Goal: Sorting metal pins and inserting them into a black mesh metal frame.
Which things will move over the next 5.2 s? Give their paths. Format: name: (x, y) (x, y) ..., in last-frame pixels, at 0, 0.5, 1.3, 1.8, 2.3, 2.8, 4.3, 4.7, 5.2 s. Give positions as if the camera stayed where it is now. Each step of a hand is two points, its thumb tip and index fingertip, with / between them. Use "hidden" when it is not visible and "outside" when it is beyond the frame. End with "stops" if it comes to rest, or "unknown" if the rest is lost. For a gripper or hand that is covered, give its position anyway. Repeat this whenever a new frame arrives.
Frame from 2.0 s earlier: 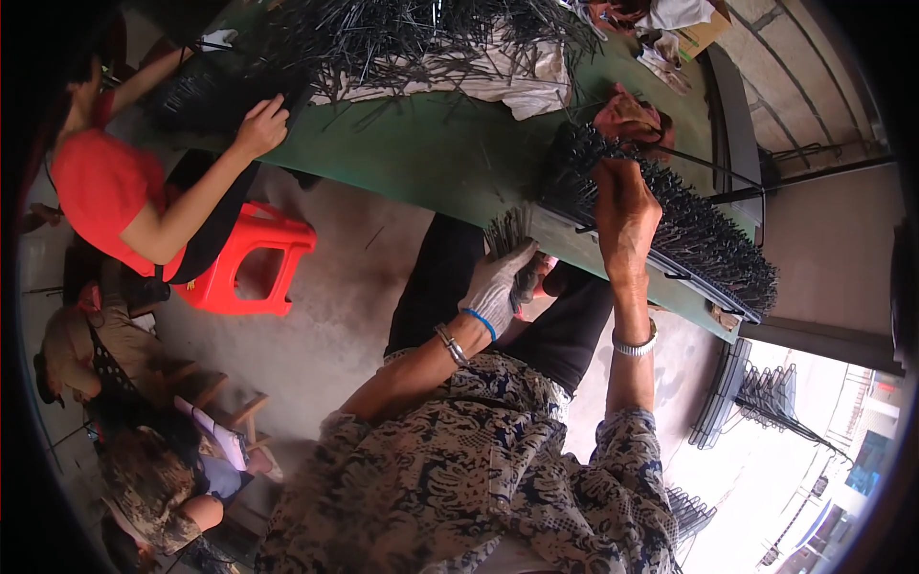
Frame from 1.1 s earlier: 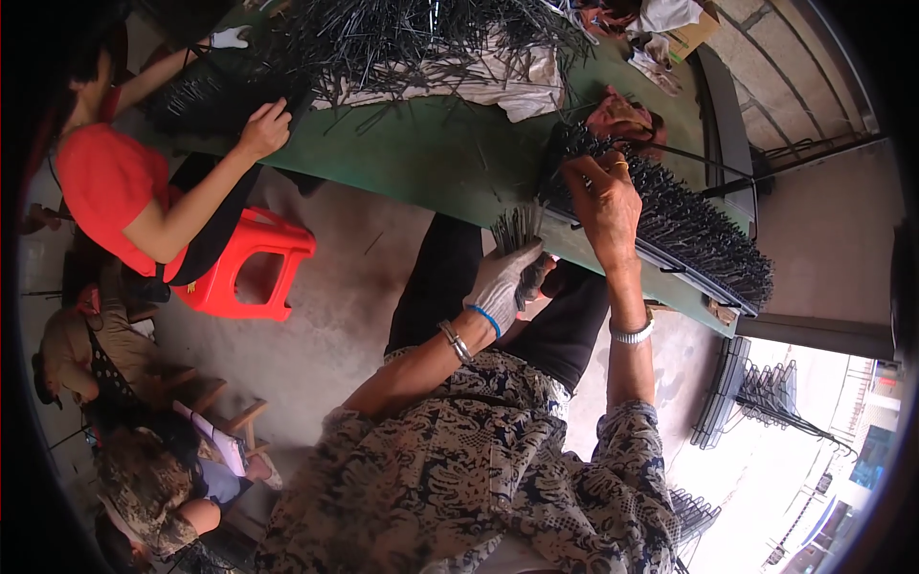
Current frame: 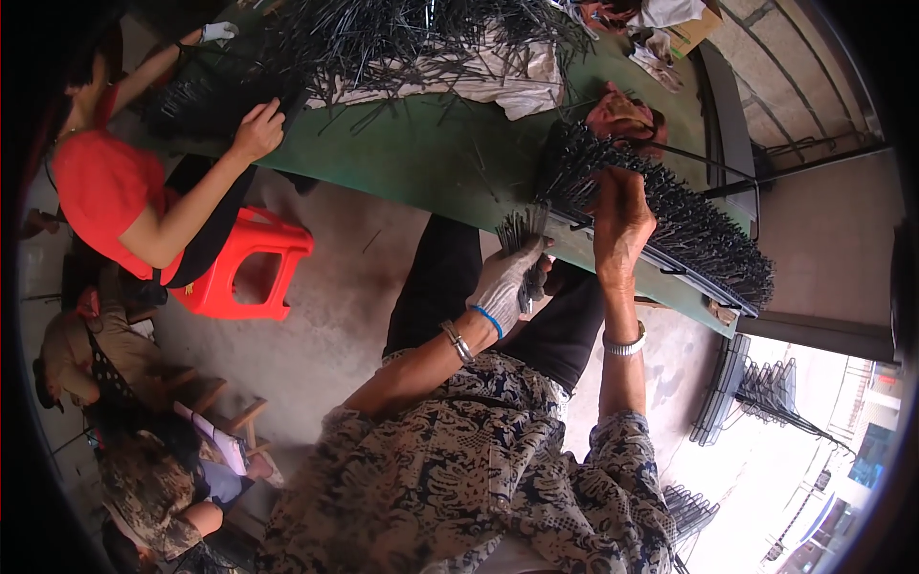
left hand: (536, 240)/(545, 245) (541, 242)/(545, 249) (539, 239)/(542, 251) (540, 239)/(548, 247) (542, 240)/(544, 249) (549, 244)/(548, 251) (551, 245)/(550, 254) stops
right hand: (607, 181)/(604, 175) (591, 196)/(592, 187) (626, 187)/(627, 186) (617, 185)/(617, 178) (618, 181)/(620, 176) (584, 183)/(586, 178) (624, 188)/(626, 185) (613, 187)/(613, 181) (602, 187)/(602, 181)

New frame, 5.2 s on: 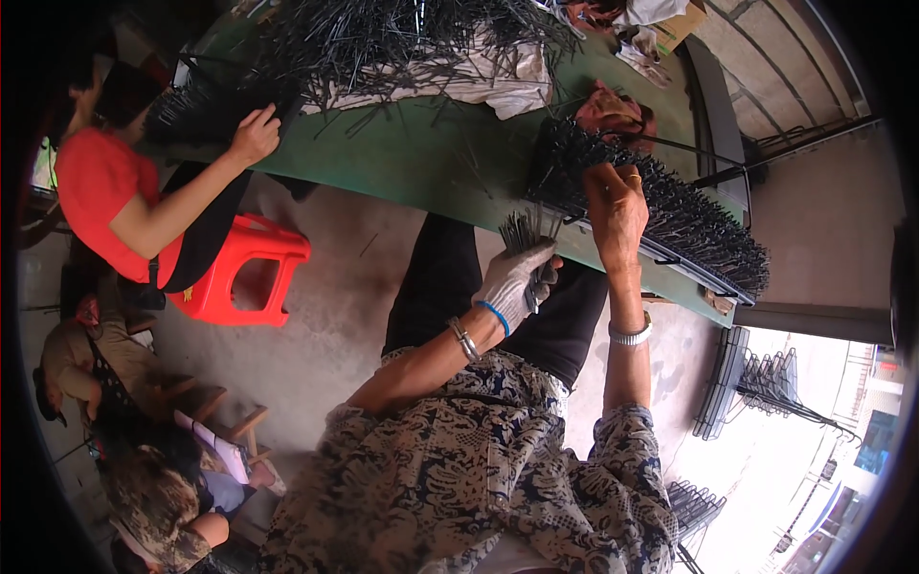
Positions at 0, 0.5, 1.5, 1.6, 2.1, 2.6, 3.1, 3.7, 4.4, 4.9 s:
bundle of metal pins: (526, 240) (526, 240) (529, 240) (528, 240) (529, 241) (530, 240) (532, 239) (541, 245) (536, 245) (555, 262)
left hand: (547, 244)/(549, 251) (549, 243)/(553, 250) (550, 242)/(552, 253) (548, 242)/(551, 252) (552, 244)/(553, 256) (548, 242)/(558, 248) (552, 242)/(553, 251) (559, 250)/(563, 265) (551, 249)/(561, 258) (565, 267)/(572, 280)
right hand: (592, 180)/(592, 174) (576, 225)/(573, 225) (609, 177)/(608, 172) (603, 179)/(602, 173) (596, 190)/(597, 185) (635, 195)/(635, 192) (610, 183)/(610, 179) (583, 227)/(579, 226) (615, 187)/(616, 184) (583, 214)/(556, 212)

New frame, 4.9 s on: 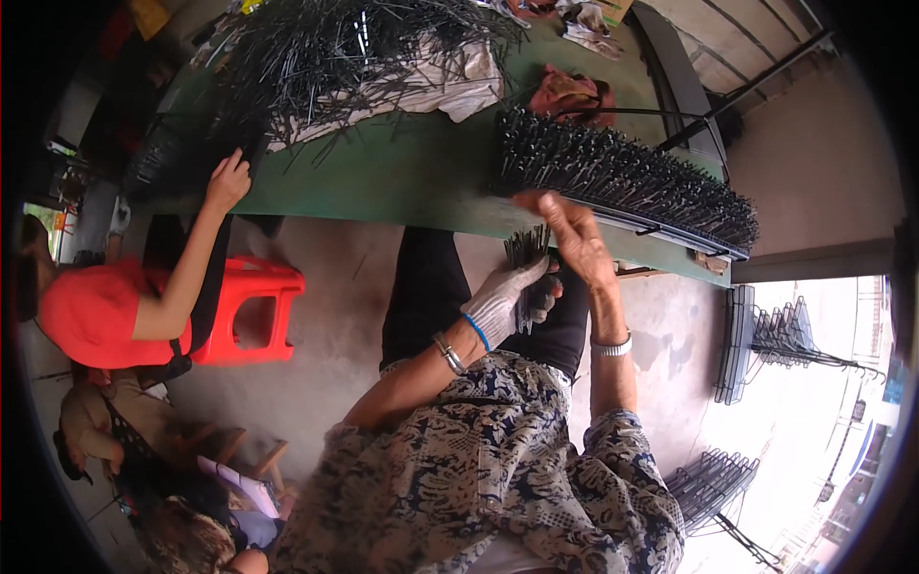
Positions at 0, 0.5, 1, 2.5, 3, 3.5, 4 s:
bundle of metal pins: (527, 253) (490, 253) (494, 229) (393, 160) (393, 160) hidden hidden
pin-filled black mesh frame with hook: (627, 184) (627, 184) (627, 184) (629, 229) (699, 304) (740, 402) (734, 406)
left hand: (540, 256)/(550, 268) (496, 225)/(509, 238) (515, 222)/(518, 237) (447, 214)/(437, 241) (586, 282)/(561, 310) (671, 290)/(672, 261) (652, 293)/(664, 277)
right hand: (545, 199)/(521, 203) (590, 235)/(536, 220) (599, 241)/(577, 230) (722, 204)/(717, 219) (782, 320)/(782, 325) (775, 405)/(771, 409) (741, 420)/(737, 430)

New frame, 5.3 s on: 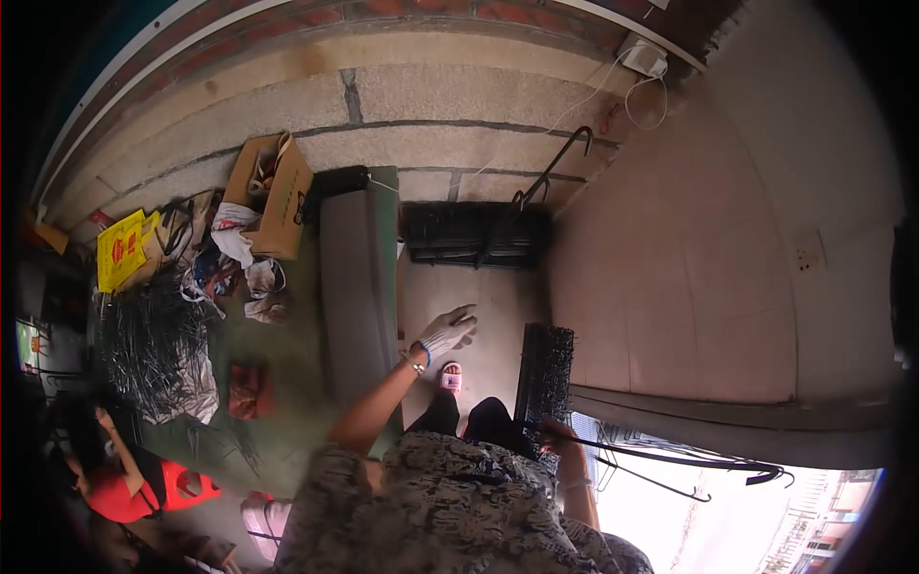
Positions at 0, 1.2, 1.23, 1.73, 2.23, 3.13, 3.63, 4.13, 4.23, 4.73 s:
pin-filled black mesh frame with hook: (546, 395) (551, 272) (550, 272) (553, 259) (539, 233) (525, 236) (519, 236) (493, 218) stops
left hand: (474, 321)/(475, 308) (541, 195)/(540, 194) (541, 197)/(534, 193) (543, 208)/(543, 216) (548, 236)/(547, 238) (551, 249)/(546, 252) (549, 253)/(548, 258) (550, 246)/(550, 253) (551, 241)/(552, 249) (551, 218)/(556, 227)
right hand: (547, 417)/(541, 427) (553, 273)/(556, 286) (550, 270)/(555, 283) (551, 265)/(557, 275) (550, 243)/(555, 250) (525, 240)/(536, 247) (516, 240)/(530, 245) (506, 231)/(517, 235) (505, 229)/(516, 233) (495, 230)/(506, 234)

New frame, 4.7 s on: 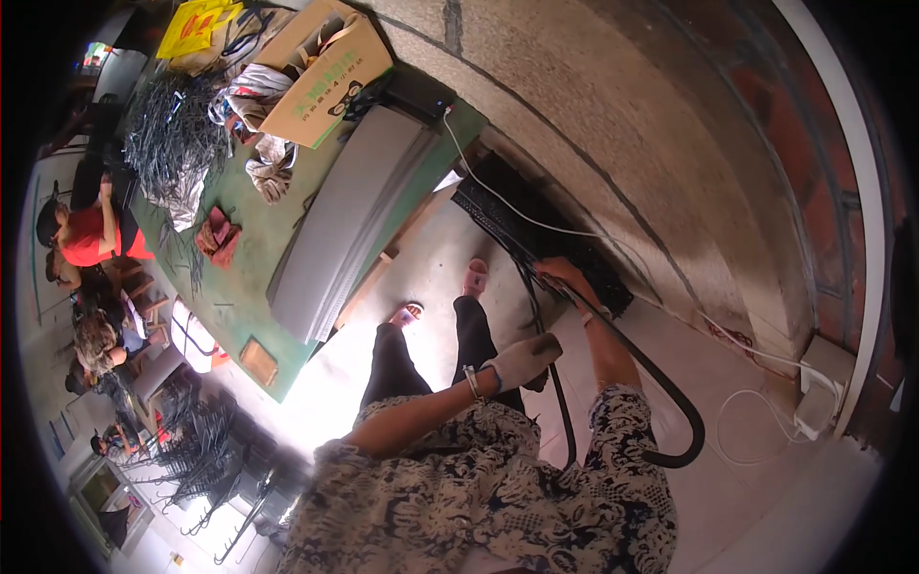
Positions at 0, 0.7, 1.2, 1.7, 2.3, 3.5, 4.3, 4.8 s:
pin-filled black mesh frame with hook: (543, 230) (564, 223) hidden hidden hidden hidden hidden hidden
empty black mesh frame with hook: hidden hidden hidden (440, 458) (440, 458) (432, 472) (367, 467) (321, 439)
left hand: (558, 348)/(556, 354) (514, 347)/(526, 331) (394, 342)/(397, 342) (376, 349)/(371, 341) (321, 379)/(319, 382) (286, 422)/(288, 421) (377, 517)/(385, 506) (336, 473)/(333, 467)
right hand: (533, 264)/(539, 276) (576, 285)/(580, 284) (445, 416)/(437, 419) (396, 449)/(396, 443) (460, 569)/(464, 569) (427, 558)/(417, 553) outside outside

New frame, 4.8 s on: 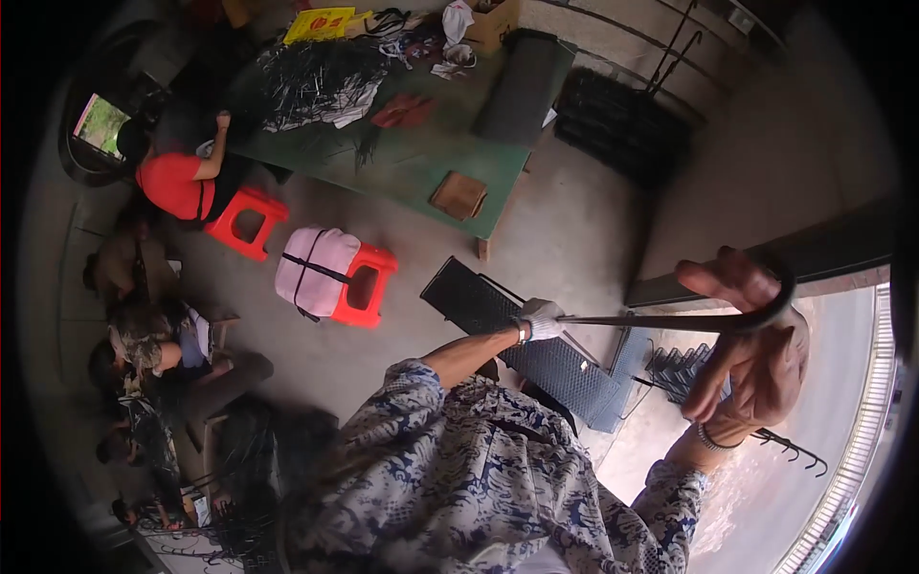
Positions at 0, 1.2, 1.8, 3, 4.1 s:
empty black mesh frame with hook: (514, 337) (405, 313) (398, 246) (440, 228) (455, 257)
left hand: (567, 322)/(556, 326) (338, 227)/(336, 255) (370, 136)/(362, 155) (357, 148)/(353, 142) (324, 174)/(332, 177)
right hand: (796, 328)/(737, 252) (503, 262)/(494, 265) (502, 218)/(495, 239) (522, 212)/(527, 244) (515, 146)/(528, 165)

